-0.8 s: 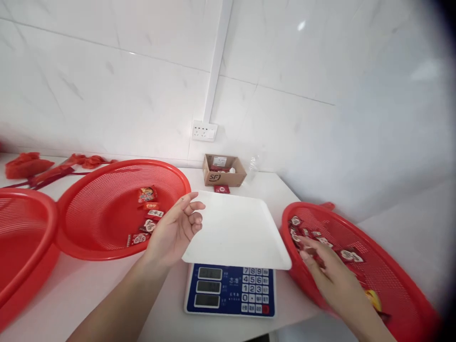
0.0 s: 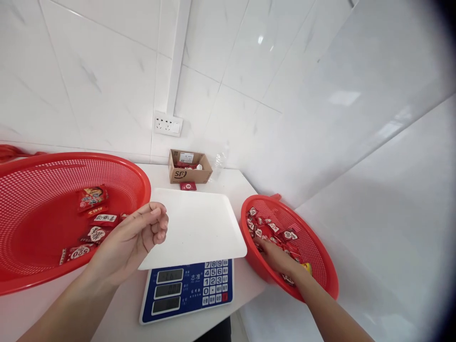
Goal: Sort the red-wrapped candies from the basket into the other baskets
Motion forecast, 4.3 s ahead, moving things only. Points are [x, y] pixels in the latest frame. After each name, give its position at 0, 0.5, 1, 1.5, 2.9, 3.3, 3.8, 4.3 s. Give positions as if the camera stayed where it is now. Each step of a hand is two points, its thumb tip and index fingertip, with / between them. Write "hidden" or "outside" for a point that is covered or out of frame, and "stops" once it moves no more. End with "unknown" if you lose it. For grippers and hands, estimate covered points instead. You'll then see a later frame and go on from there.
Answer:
red candy packet with white lettering and green dot: hidden hidden [200, 224] hidden [190, 232] [197, 236] [197, 240] [196, 244]
dark red candy with white label: hidden hidden [200, 214] [186, 230] hidden [173, 225] stops
dark red candy with checkered edges: hidden [268, 214] [209, 197] [201, 224] [228, 234] stops
left hand: [163, 210]/[163, 214] [170, 215]/[169, 223] [194, 248]/[195, 220] [187, 240]/[194, 215] [189, 230]/[189, 239] [194, 244]/[191, 245] [193, 242]/[189, 248] [197, 254]/[199, 252]
right hand: [259, 250]/[248, 242] [263, 217]/[260, 212] [204, 198]/[202, 192] [197, 224]/[187, 219] [190, 242]/[196, 215] [196, 239]/[197, 244] [195, 243]/[200, 249] [193, 252]/[178, 248]

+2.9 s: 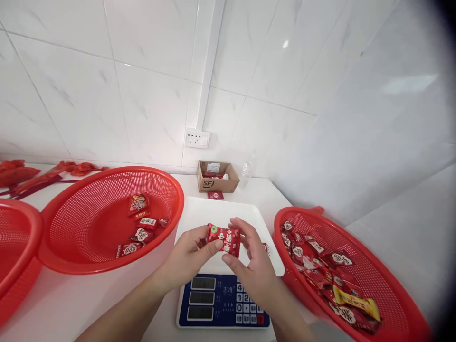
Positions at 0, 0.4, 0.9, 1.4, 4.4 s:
red candy packet with white lettering and green dot: [224, 239] [232, 244] [231, 248] [232, 252] [242, 258]
left hand: [224, 238]/[223, 246] [230, 252]/[226, 252] [228, 250]/[224, 256] [235, 261]/[235, 261] [235, 260]/[227, 259]
right hand: [225, 250]/[229, 224] [231, 247]/[231, 253] [230, 251]/[234, 258] [230, 260]/[214, 254] [241, 264]/[227, 257]

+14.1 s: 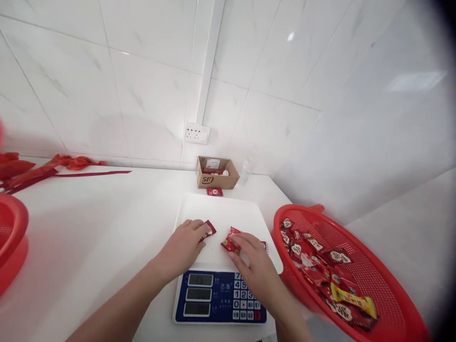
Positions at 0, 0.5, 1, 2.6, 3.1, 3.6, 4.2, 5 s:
red candy packet with white lettering and green dot: [232, 241] [214, 247] stops
dark red candy with white label: [208, 229] [225, 246] [205, 226] hidden hidden hidden hidden hidden
dark red candy with checkered edges: [263, 246] [263, 246] [254, 243] [225, 234] stops
dark red candy with white label: hidden hidden hidden hidden hidden hidden [304, 240] [244, 252]
left hand: [202, 239]/[214, 233] [219, 255]/[232, 235] [205, 237]/[210, 228] [210, 236]/[212, 219] [206, 236]/[212, 220] [206, 239]/[213, 222] [207, 238]/[212, 222] [220, 235]/[224, 233]
right hand: [231, 250]/[227, 237] [227, 246]/[217, 245] [254, 253]/[247, 241] unknown

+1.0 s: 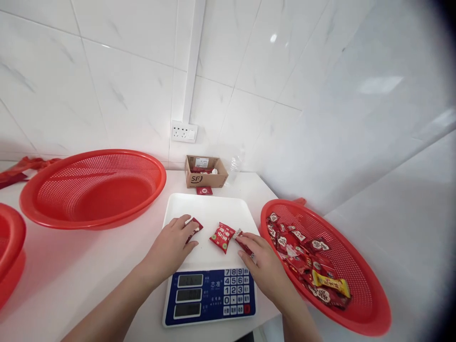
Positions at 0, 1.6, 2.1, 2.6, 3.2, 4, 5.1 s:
dark red candy with checkered edges: [242, 239] [215, 233] stops
red candy packet with gold character: hidden hidden hidden hidden hidden [196, 235] [196, 224]
dark red candy with white label: hidden hidden hidden hidden [287, 233] [217, 246] [237, 246]
left hand: [193, 238]/[199, 228] [198, 236]/[201, 219] [194, 236]/[200, 219] [195, 239]/[201, 222] [195, 238]/[200, 222] [207, 234]/[211, 232] [195, 227]/[198, 211]

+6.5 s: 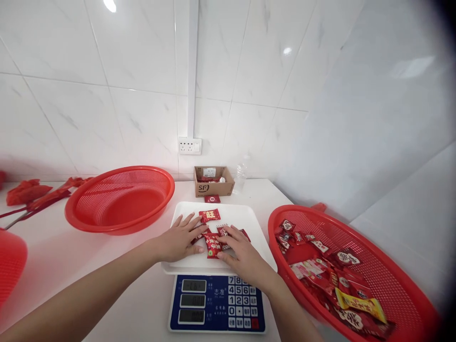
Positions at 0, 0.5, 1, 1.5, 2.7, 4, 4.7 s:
red candy packet with white lettering and green dot: [213, 245] [213, 245] [213, 245] [213, 245] [222, 251] hidden hidden
dark red candy with white label: [199, 237] [159, 204] stops
dark red candy with checkered edges: [224, 233] [224, 233] [224, 233] [224, 233] [224, 233] [224, 233] [241, 226]
dark red candy with white label: [244, 236] [244, 236] [244, 236] [244, 236] [244, 236] [244, 236] [247, 211]
left hand: [207, 249]/[210, 227] [214, 250]/[210, 219] [150, 226]/[145, 206] [190, 248]/[194, 222] [226, 276]/[231, 238] [164, 206]/[160, 205] [255, 239]/[248, 210]
right hand: [218, 253]/[215, 240] [214, 232]/[210, 217] [258, 257]/[254, 241] [251, 267]/[246, 252] [251, 275]/[244, 260] [258, 279]/[250, 263] [267, 287]/[258, 269]

